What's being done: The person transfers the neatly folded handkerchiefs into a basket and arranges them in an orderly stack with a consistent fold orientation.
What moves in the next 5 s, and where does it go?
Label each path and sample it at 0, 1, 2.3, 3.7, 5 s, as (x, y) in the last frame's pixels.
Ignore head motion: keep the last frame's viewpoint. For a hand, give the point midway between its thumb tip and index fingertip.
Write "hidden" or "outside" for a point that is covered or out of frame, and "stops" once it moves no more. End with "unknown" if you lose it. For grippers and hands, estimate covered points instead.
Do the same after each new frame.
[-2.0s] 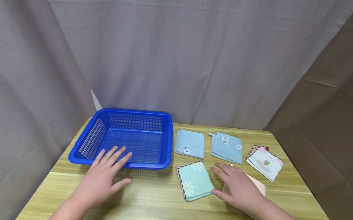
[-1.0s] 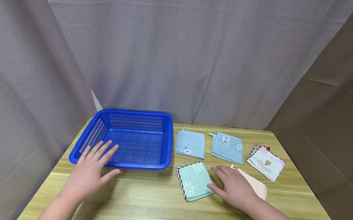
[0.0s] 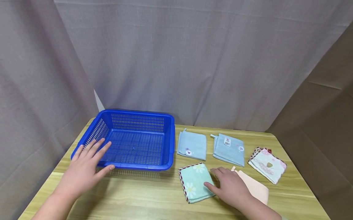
mint green daisy handkerchief with checkered edge: (197, 183) (197, 183) (196, 183) (196, 186) (197, 190)
left hand: (120, 153) (112, 150) stops
right hand: (212, 177) (209, 176) (210, 176) (207, 173) (205, 180)

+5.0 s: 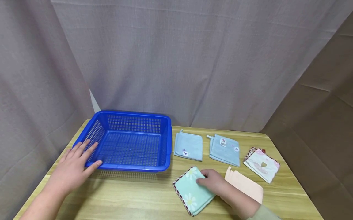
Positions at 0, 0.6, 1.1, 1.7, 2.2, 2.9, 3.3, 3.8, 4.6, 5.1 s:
mint green daisy handkerchief with checkered edge: (194, 191) (193, 189) (194, 186) (196, 182) (198, 177) (201, 170) (202, 167) (202, 164) (198, 161) (194, 158)
right hand: (201, 180) (200, 176) (200, 171) (203, 167) (206, 163) (211, 157) (212, 154) (213, 151) (209, 148) (205, 147)

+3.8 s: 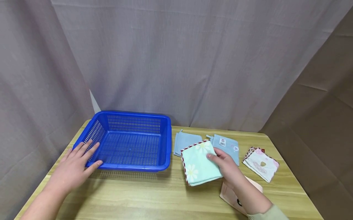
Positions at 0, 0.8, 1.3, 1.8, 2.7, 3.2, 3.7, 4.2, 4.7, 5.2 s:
mint green daisy handkerchief with checkered edge: (201, 163) (198, 160) (194, 158) (190, 155) (185, 149) (181, 147) (176, 144) (172, 143) (169, 142) (165, 141)
right hand: (212, 151) (209, 147) (205, 146) (202, 143) (198, 138) (194, 136) (190, 134) (185, 132) (183, 131) (179, 131)

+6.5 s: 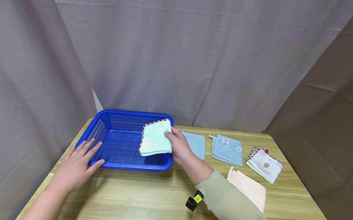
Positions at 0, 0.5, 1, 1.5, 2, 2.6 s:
mint green daisy handkerchief with checkered edge: (156, 138) (153, 137) (149, 136) (146, 136) stops
right hand: (171, 128) (167, 128) (163, 127) (160, 127) stops

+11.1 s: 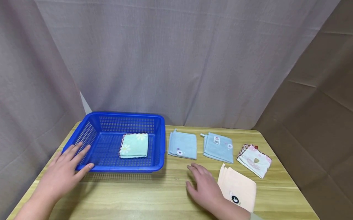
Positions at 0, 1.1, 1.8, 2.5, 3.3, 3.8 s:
right hand: (193, 173) (217, 180) (231, 184) (244, 186) (253, 189) (255, 192)

